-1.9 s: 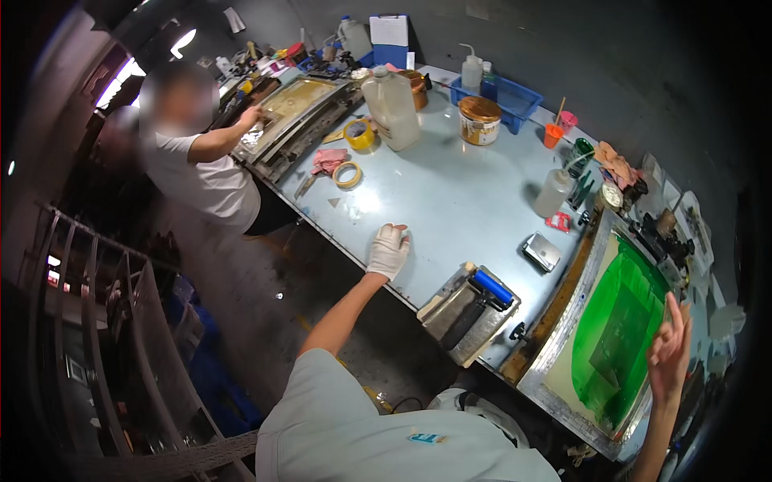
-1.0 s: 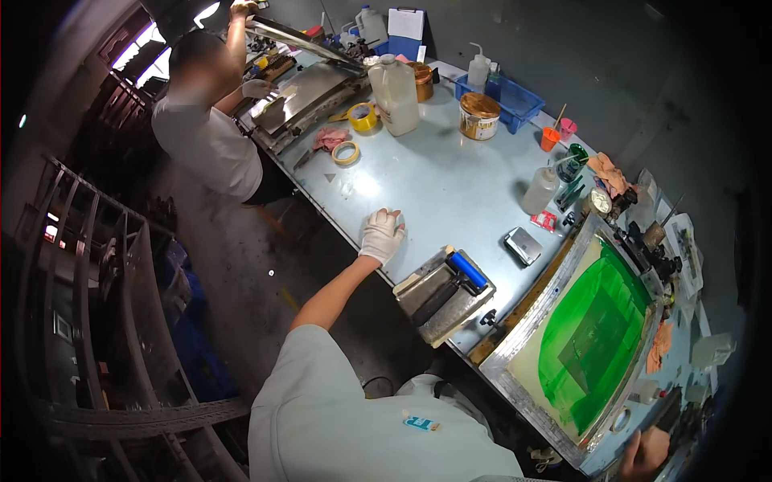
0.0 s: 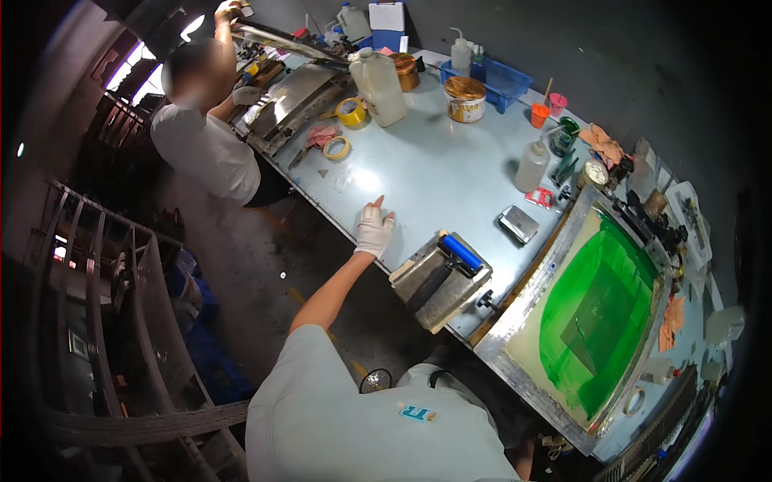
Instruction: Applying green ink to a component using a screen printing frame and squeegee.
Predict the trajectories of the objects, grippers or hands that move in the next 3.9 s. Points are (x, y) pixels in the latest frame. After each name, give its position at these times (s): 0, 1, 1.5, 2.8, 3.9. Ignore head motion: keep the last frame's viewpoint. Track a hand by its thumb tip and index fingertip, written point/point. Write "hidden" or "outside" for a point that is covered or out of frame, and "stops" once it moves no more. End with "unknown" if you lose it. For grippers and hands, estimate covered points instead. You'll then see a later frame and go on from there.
left hand: (390, 216)/(381, 197) (446, 406)/(464, 397) (470, 461)/(484, 466) outside (312, 267)/(324, 268)
right hand: (509, 454)/(516, 445) (505, 440)/(506, 437) (511, 433)/(508, 433) (508, 479)/outside (512, 152)/(514, 153)

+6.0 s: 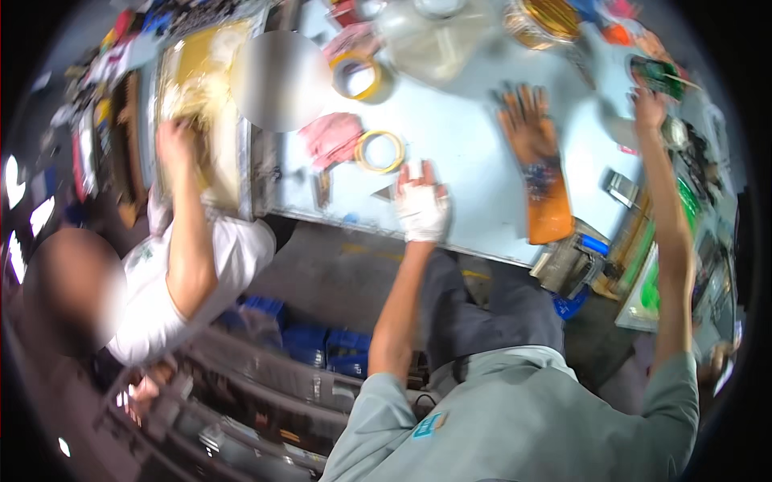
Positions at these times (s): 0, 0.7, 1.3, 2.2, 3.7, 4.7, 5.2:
green ink cup: (651, 77) (504, 178) (505, 179) (515, 174) stops
wooden stirring stick: (682, 81) (514, 158) (503, 178) (517, 190) (530, 206) (541, 226) (533, 223)
left hand: (441, 190)/(425, 163) (474, 194)/(464, 163) (498, 189)/(488, 155) stops
right hand: (641, 81)/(642, 79) (488, 191)/(508, 165) (511, 175)/(513, 168) (536, 196)/(562, 202) (556, 228)/(571, 228) (559, 249)/(577, 254) (549, 238)/(569, 243)

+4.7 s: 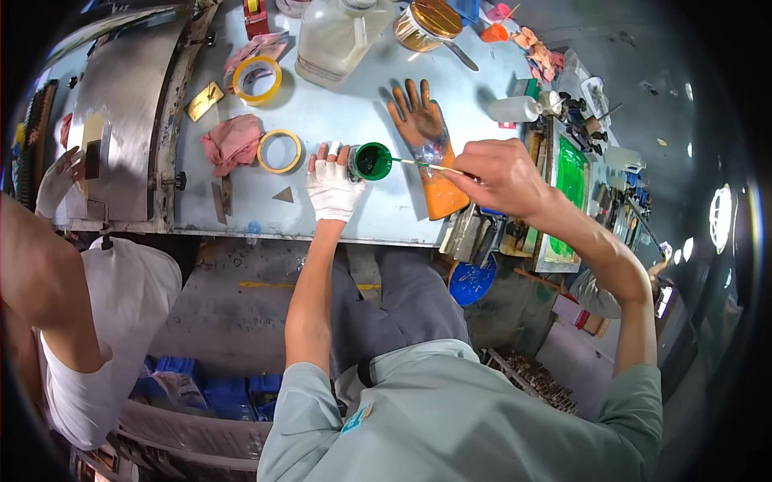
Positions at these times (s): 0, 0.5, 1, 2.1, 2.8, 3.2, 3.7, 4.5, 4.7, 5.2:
wooden stirring stick: (426, 165) (415, 172) (424, 174) (428, 179) (435, 179) (440, 175) (431, 175) (421, 176) (434, 179) (416, 173)
right hand: (449, 177)/(465, 176) (434, 178)/(452, 177) (459, 182)/(476, 188) (463, 191)/(476, 200) (471, 192)/(484, 211) (477, 188)/(492, 215) (472, 186)/(483, 215) (453, 184)/(464, 210) (471, 190)/(485, 217) (454, 184)/(467, 210)

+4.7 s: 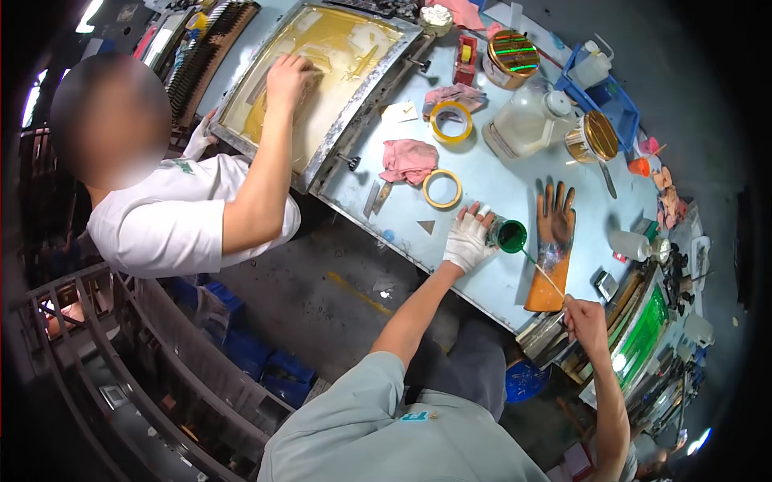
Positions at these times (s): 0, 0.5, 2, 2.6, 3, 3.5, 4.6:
right hand: (567, 296)/(567, 323) (558, 284)/(557, 310) (554, 282)/(558, 307) (572, 291)/(571, 317) (570, 288)/(570, 315) (561, 276)/(563, 302) (565, 295)/(560, 312)

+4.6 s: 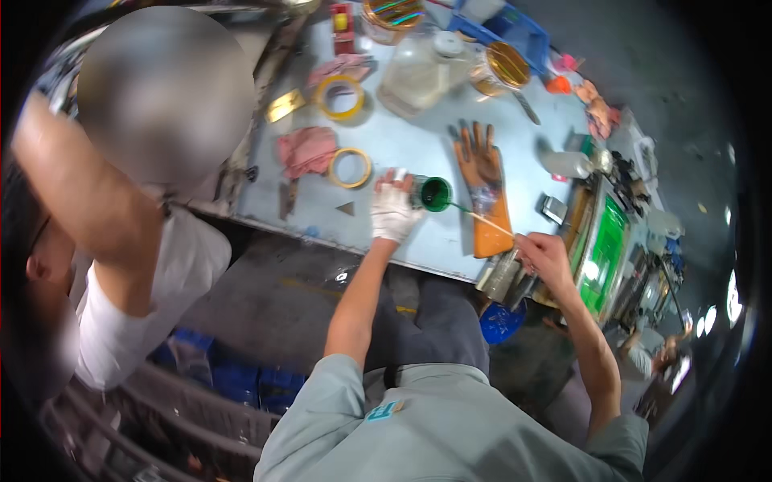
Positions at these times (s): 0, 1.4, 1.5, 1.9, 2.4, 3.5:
green ink cup: (431, 194) (408, 186) (405, 184) (392, 183) (400, 181) (432, 200)
wooden stirring stick: (485, 221) (556, 265) (582, 283) (573, 310) hidden hidden
left hand: (423, 209)/(410, 175) (421, 200)/(404, 171) (419, 200)/(401, 171) (409, 197)/(388, 170) (421, 191)/(396, 176) (430, 210)/(413, 183)
right hand: (518, 238)/(518, 256) (562, 282)/(548, 293) (584, 302)/(569, 306) (575, 326)/(560, 334) (625, 275)/(613, 280) (470, 56)/(473, 66)

